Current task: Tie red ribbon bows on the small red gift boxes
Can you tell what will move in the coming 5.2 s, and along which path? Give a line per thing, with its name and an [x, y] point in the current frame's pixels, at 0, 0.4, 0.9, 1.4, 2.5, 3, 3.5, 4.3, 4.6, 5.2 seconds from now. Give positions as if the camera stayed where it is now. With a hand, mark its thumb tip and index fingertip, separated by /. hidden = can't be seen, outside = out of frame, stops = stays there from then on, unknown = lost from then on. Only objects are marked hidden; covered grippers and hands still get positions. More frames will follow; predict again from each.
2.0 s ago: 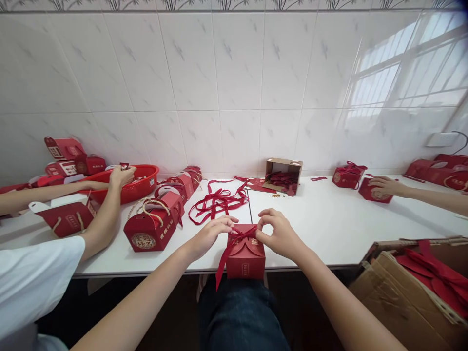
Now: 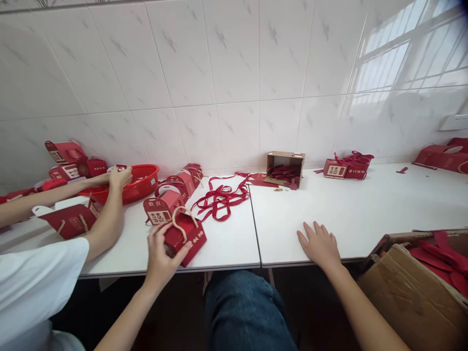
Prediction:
red gift box with gold rope handles: [184, 239] [220, 238] [236, 239] [246, 231] [242, 233] [242, 233] [242, 233] [242, 244] [241, 243] [238, 242]
red satin ribbon: hidden hidden hidden hidden [179, 250] [280, 280] [303, 284] [298, 266] [291, 265] [279, 262]
left hand: [188, 241]/[173, 223] [218, 249]/[221, 233] [231, 247]/[238, 232] [232, 241]/[239, 252] [189, 223]/[190, 226] unknown

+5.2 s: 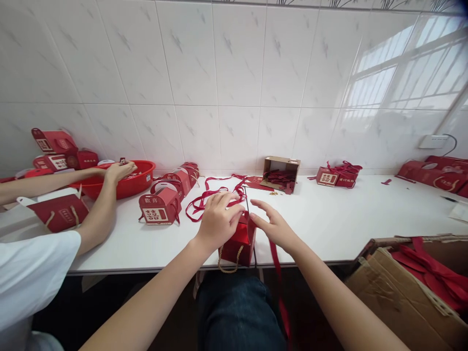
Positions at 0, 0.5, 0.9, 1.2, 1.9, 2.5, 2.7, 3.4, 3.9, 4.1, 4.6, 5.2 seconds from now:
red gift box with gold rope handles: [238, 241] [238, 240] [242, 242] [243, 245] [244, 245] [245, 245] stops
red satin ribbon: [276, 261] [256, 237] [256, 265] [259, 269] [263, 269] [263, 258] [263, 254] [261, 231] [251, 225] [250, 221] stops
left hand: [239, 210]/[245, 211] [230, 219]/[229, 216] [225, 215]/[226, 211] [227, 216]/[227, 212] [223, 218]/[224, 214] [234, 208]/[230, 221] [233, 212]/[227, 222] [234, 213]/[231, 221] [239, 220]/[225, 231] [236, 214]/[222, 224] [221, 226]/[215, 236] [233, 244]/[232, 258]
right hand: [250, 214]/[249, 202] [287, 179]/[282, 182] [233, 216]/[235, 226] [234, 216]/[239, 226] [235, 210]/[236, 213] [256, 241]/[260, 232] [250, 252]/[256, 226] [256, 248]/[263, 225] [269, 224]/[272, 228] [275, 220]/[273, 224] [278, 242]/[277, 246] [290, 248]/[298, 256]

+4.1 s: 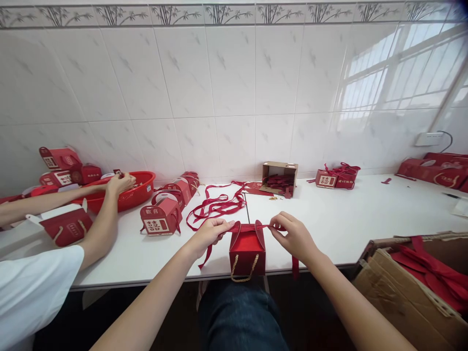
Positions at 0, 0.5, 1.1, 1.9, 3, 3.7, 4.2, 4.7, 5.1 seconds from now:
red satin ribbon: [249, 228] [249, 230] [249, 228] [248, 229] [248, 233] [248, 227] [247, 227] [247, 228] [245, 183]
left hand: [234, 222]/[221, 232] [220, 234]/[215, 245] [233, 252]/[233, 267] [210, 234]/[210, 234] [204, 240]/[202, 240] [219, 172]/[213, 172] [228, 160]/[226, 162] [231, 161]/[235, 168] [253, 178]/[251, 186]
right hand: [273, 226]/[271, 230] [278, 248]/[277, 252] [290, 253]/[299, 262] [277, 243]/[270, 247] [281, 240]/[288, 236] [281, 175]/[275, 177] [269, 162]/[263, 164] [269, 155]/[266, 158] [252, 175]/[250, 184]

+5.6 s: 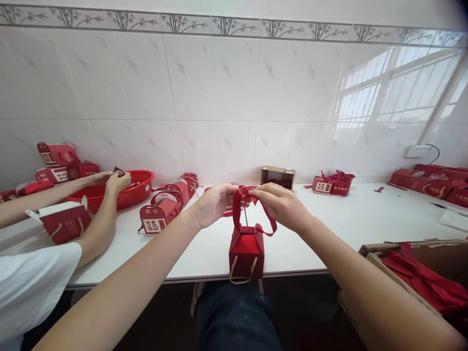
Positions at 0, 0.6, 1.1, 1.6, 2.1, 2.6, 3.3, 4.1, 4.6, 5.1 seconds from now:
red gift box with gold rope handles: [246, 254] [247, 254] [247, 253] [247, 253] [248, 254] [250, 259] [246, 262] [244, 258] [240, 256] [348, 193]
red satin ribbon: [244, 194] [247, 198] [247, 236] [247, 237] [247, 238] [249, 237] [249, 237] [245, 240] [241, 235] [347, 183]
left hand: [239, 188]/[248, 192] [222, 211]/[228, 201] [202, 243]/[195, 250] [239, 235]/[229, 237] [228, 231]/[221, 236] [246, 232]/[252, 234] [244, 239]/[250, 244] [229, 233]/[223, 240] [210, 234]/[207, 222] [204, 239]/[198, 229]
right hand: [263, 196]/[248, 197] [286, 197]/[279, 199] [298, 230]/[301, 223] [258, 233]/[257, 227] [269, 237]/[277, 243] [256, 234]/[254, 242] [251, 247]/[253, 248] [267, 248]/[269, 250] [247, 278]/[252, 228] [288, 240]/[300, 232]

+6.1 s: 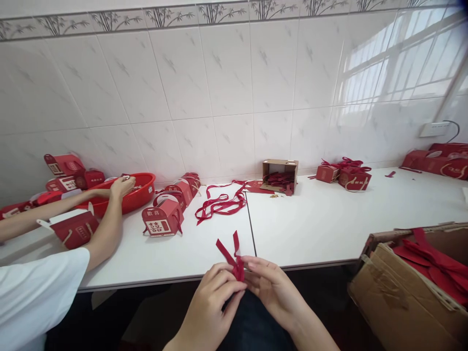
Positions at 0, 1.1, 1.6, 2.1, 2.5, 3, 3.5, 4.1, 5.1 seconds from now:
red gift box with red cord handles: [162, 218] [162, 218] [167, 220] [229, 246] [234, 248] [234, 248] [235, 251] [234, 254] [237, 258]
red satin ribbon: [235, 263] [266, 303] [268, 289] [270, 273] [271, 260] [269, 255] [266, 258] [255, 256] [243, 241]
left hand: [240, 292]/[250, 291] [189, 292]/[192, 259] [173, 215]/[147, 208] [211, 237]/[216, 214] [215, 236]/[230, 226] [216, 238]/[231, 234] [217, 239]/[233, 236] [218, 241]/[235, 239] [228, 248]/[234, 232]
right hand: [250, 264]/[244, 258] [300, 245]/[302, 237] unknown

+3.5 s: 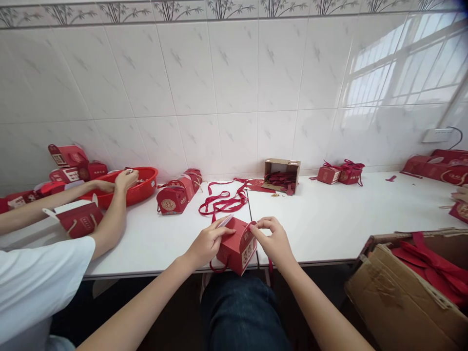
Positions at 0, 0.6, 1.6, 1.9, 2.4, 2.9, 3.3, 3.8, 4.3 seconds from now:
red satin ribbon: [268, 253] [258, 251] [247, 236] [239, 239] [237, 241] [241, 233] [241, 228] [245, 232] [239, 235]
left hand: [220, 234]/[235, 231] [220, 236]/[237, 234] [231, 242]/[236, 227] [223, 238]/[215, 217] [219, 222]/[222, 227] [202, 250]/[200, 255] [221, 224]/[220, 229] [227, 229]/[214, 245] [216, 237]/[204, 251]
right hand: [251, 225]/[253, 233] [250, 232]/[247, 219] [238, 212]/[238, 207] [228, 223]/[229, 216] [224, 227]/[226, 217] [257, 211]/[258, 211] [257, 230]/[259, 244] [256, 230]/[266, 234] [260, 231]/[268, 234]

